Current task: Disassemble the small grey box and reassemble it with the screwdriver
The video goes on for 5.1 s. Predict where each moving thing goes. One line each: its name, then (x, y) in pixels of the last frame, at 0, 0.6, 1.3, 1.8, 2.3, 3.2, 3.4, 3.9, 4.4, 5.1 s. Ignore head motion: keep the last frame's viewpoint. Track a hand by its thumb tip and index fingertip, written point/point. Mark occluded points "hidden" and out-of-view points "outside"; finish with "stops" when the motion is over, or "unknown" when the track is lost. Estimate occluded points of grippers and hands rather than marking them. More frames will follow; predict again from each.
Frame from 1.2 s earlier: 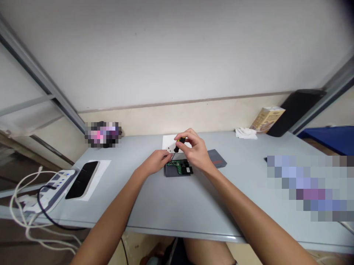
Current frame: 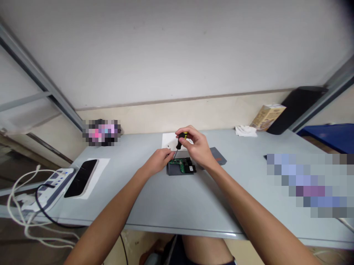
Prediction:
right hand: (179, 138)/(176, 135) (180, 137)/(180, 139) (185, 132)/(183, 138) (179, 139)/(178, 139) (184, 134)/(180, 133) (183, 134)/(181, 135) (185, 132)/(180, 133) (182, 137)/(180, 134) (185, 133)/(181, 132) (178, 139)/(175, 137)

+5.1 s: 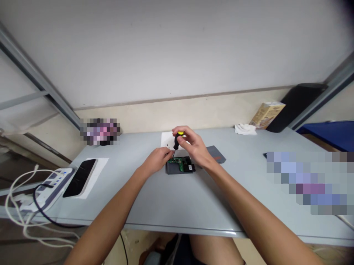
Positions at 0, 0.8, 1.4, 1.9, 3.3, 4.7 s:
left hand: (174, 152)/(170, 160) (173, 152)/(169, 161) (173, 151)/(169, 160) (173, 151)/(170, 160) (172, 151)/(171, 160) (169, 158)/(174, 158)

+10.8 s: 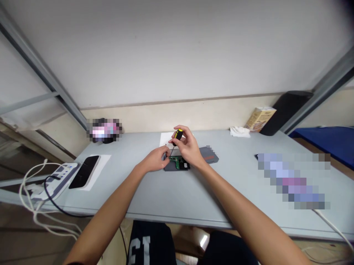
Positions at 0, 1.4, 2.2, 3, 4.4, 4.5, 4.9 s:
black and yellow screwdriver: (176, 139) (173, 141) (175, 141) (176, 140) (179, 137) (182, 135) (219, 123)
left hand: (166, 160)/(168, 159) (167, 159)/(168, 158) (166, 158)/(169, 158) (167, 155)/(168, 158) (168, 158)/(169, 158) (168, 156)/(169, 156) (173, 144)/(175, 146)
right hand: (173, 140)/(175, 130) (171, 144)/(169, 135) (172, 143)/(173, 134) (172, 141)/(174, 132) (175, 137)/(179, 129) (179, 134)/(184, 126) (212, 124)/(214, 116)

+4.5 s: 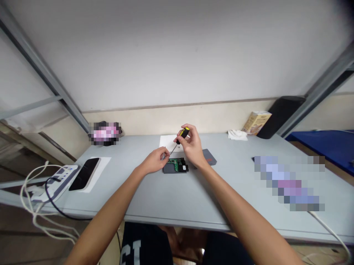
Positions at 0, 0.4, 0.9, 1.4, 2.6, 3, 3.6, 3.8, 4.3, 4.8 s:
black and yellow screwdriver: (181, 138) (216, 126) (204, 132) (186, 161) (200, 159) (200, 162) (202, 164) stops
green circuit board: (179, 164) (179, 164) (179, 164) (177, 165) (178, 180) stops
grey box base: (174, 167) (174, 167) (174, 167) (171, 167) (169, 160) stops
grey box lid with red lettering: (206, 158) (206, 158) (206, 158) (206, 158) (195, 158) (192, 161) (193, 161) stops
left hand: (167, 157)/(169, 158) (172, 146)/(174, 148) (174, 144)/(176, 146) (169, 176)/(170, 156) (163, 168)/(163, 150) (163, 167)/(161, 150) (160, 167)/(160, 152) (160, 168)/(160, 152) (160, 167)/(160, 153) (160, 167)/(161, 155)
right hand: (178, 136)/(183, 128) (210, 127)/(211, 119) (201, 136)/(192, 133) (180, 175)/(175, 163) (190, 162)/(187, 157) (188, 162)/(187, 161) (192, 160)/(190, 161) (193, 160)/(191, 161) (197, 161)/(193, 162) (195, 161)/(191, 159)

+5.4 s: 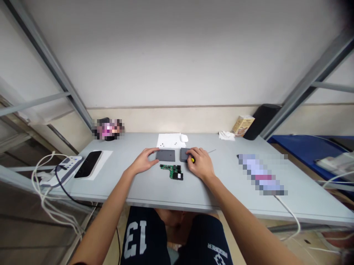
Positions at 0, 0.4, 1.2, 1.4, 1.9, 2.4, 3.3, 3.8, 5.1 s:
black and yellow screwdriver: (196, 158) (196, 159) (197, 157) (197, 158) (191, 180) (182, 155) (181, 155) (180, 154) (192, 134)
green circuit board: (174, 172) (174, 172) (174, 172) (174, 172) (175, 172) (169, 154) (168, 154) (169, 153) (171, 156)
left hand: (158, 160)/(159, 150) (159, 159)/(160, 150) (146, 149)/(148, 152) (148, 149)/(150, 153) (155, 152)/(159, 150) (156, 154)/(161, 149) (155, 155)/(159, 150) (155, 156)/(159, 150) (177, 164)/(178, 152)
right hand: (190, 156)/(186, 156) (191, 156)/(186, 155) (191, 156)/(187, 155) (192, 156)/(187, 155) (179, 181)/(179, 174) (172, 157)/(173, 154) (171, 160)/(171, 156) (172, 158)/(171, 156) (193, 125)/(191, 131)

